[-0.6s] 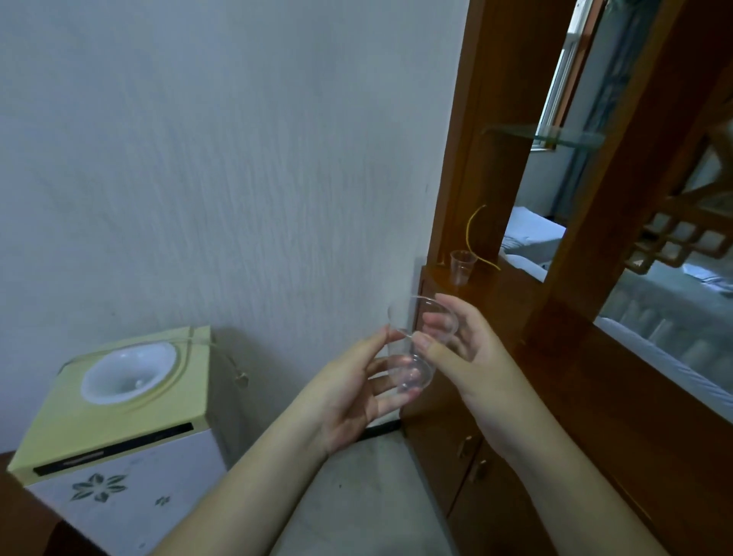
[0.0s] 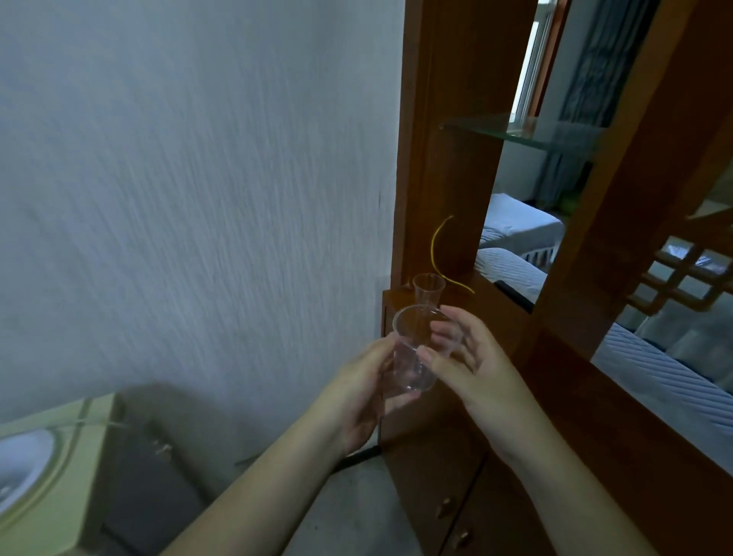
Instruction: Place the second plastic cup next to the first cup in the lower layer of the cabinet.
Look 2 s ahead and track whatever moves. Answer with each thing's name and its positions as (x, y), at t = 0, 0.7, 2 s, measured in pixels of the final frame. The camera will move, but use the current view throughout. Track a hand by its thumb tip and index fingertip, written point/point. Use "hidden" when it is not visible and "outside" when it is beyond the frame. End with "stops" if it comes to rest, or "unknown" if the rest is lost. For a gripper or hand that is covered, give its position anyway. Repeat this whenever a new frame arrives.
clear plastic cup: (423, 346) (399, 303) (450, 309)
left hand: (408, 337)/(416, 344) (390, 302)/(399, 308) (433, 298)/(447, 309)
right hand: (427, 356)/(441, 302) (387, 299)/(412, 273) (445, 311)/(469, 303)

